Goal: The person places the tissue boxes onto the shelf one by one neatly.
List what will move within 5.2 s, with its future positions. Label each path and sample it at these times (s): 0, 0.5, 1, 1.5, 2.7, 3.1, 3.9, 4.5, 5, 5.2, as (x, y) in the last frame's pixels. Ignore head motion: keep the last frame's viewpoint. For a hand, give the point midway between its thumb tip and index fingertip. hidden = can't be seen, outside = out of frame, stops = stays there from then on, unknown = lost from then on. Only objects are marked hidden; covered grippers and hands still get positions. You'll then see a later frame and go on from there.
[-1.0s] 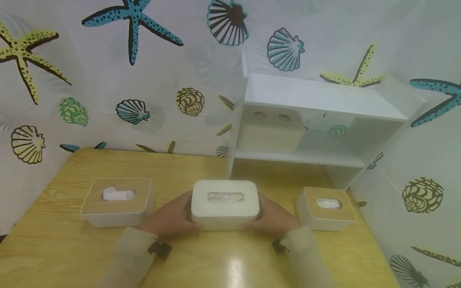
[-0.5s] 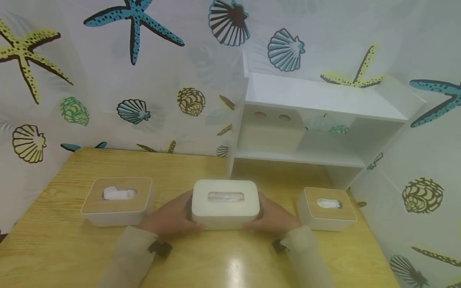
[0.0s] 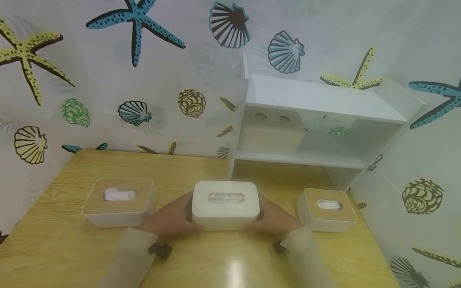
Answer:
white tissue box: (226, 205) (226, 205) (227, 205) (227, 199) (227, 191) (228, 188) (229, 184) stops
left hand: (195, 202) (195, 201) (196, 201) (196, 197) (194, 189) (193, 187) (194, 185) stops
right hand: (231, 203) (231, 204) (231, 204) (233, 199) (236, 189) (237, 187) (239, 184) stops

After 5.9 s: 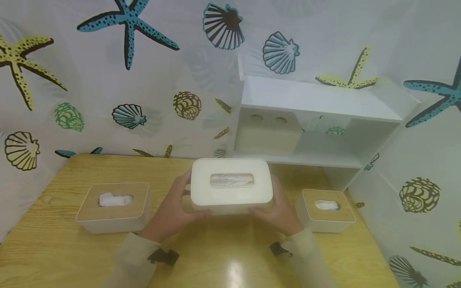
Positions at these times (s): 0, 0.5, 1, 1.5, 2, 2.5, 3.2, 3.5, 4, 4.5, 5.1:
white tissue box: (231, 186) (232, 184) (238, 184) (241, 180) (268, 175) (293, 167) (338, 163) (342, 161) (343, 157) (340, 151) (337, 147)
left hand: (195, 185) (194, 184) (196, 184) (200, 182) (221, 178) (245, 172) (286, 161) (291, 156) (294, 155) (293, 154) (287, 161)
right hand: (241, 185) (242, 184) (247, 182) (252, 182) (274, 178) (293, 177) (337, 174) (341, 173) (342, 165) (339, 159) (336, 163)

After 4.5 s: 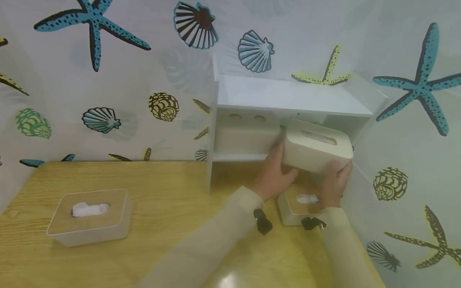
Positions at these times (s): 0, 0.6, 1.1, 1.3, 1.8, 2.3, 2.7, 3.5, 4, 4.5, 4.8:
white tissue box: (317, 147) (314, 143) (314, 143) (314, 142) (314, 137) stops
left hand: (273, 151) (268, 159) (270, 161) (273, 162) (278, 162) (279, 163) (260, 180) (176, 178) (175, 181) stops
right hand: (318, 155) (314, 159) (312, 159) (312, 158) (297, 157) (287, 160) (271, 167) (240, 179) (230, 187) stops

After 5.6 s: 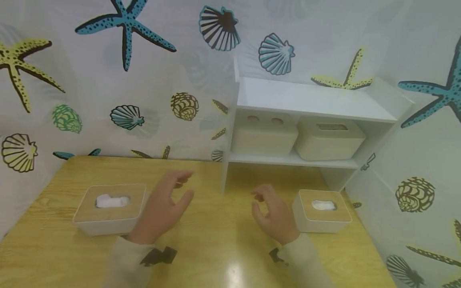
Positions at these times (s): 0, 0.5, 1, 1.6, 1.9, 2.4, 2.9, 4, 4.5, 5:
left hand: (186, 178) (178, 177) (173, 177) (158, 183) (143, 186) (117, 183) (84, 182) stops
right hand: (239, 193) (232, 196) (225, 198) (210, 204) (201, 205) (188, 204) (176, 202) (156, 200) (150, 197) (147, 195)

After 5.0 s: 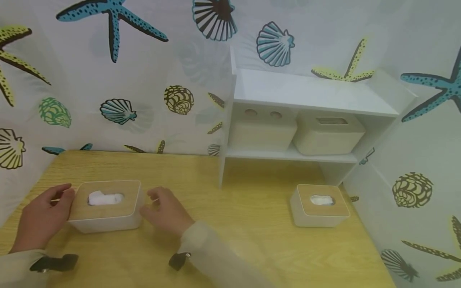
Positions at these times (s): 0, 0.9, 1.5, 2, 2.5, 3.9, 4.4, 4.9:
tissue box with wooden lid: (106, 206) (105, 206) (106, 207) (106, 207) (106, 207) (122, 209) (131, 209) (141, 209)
left hand: (74, 182) (82, 179) (85, 182) (85, 183) (86, 184) (100, 185) (108, 184) (117, 184)
right hand: (141, 193) (128, 188) (128, 184) (128, 183) (128, 184) (143, 186) (152, 187) (161, 187)

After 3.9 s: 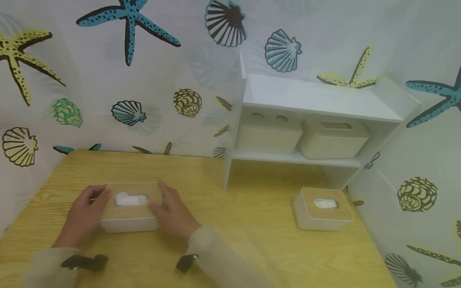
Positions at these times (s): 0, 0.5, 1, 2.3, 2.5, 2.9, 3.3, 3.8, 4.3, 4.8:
tissue box with wooden lid: (131, 207) (140, 207) (149, 207) (171, 211) (171, 211) (183, 211) (199, 211) (219, 211) (227, 210) (227, 210)
left hand: (109, 184) (117, 184) (125, 183) (141, 191) (142, 195) (155, 196) (170, 195) (187, 195) (195, 195) (195, 190)
right hand: (151, 186) (160, 187) (168, 188) (187, 200) (186, 201) (198, 201) (212, 201) (230, 201) (236, 201) (237, 200)

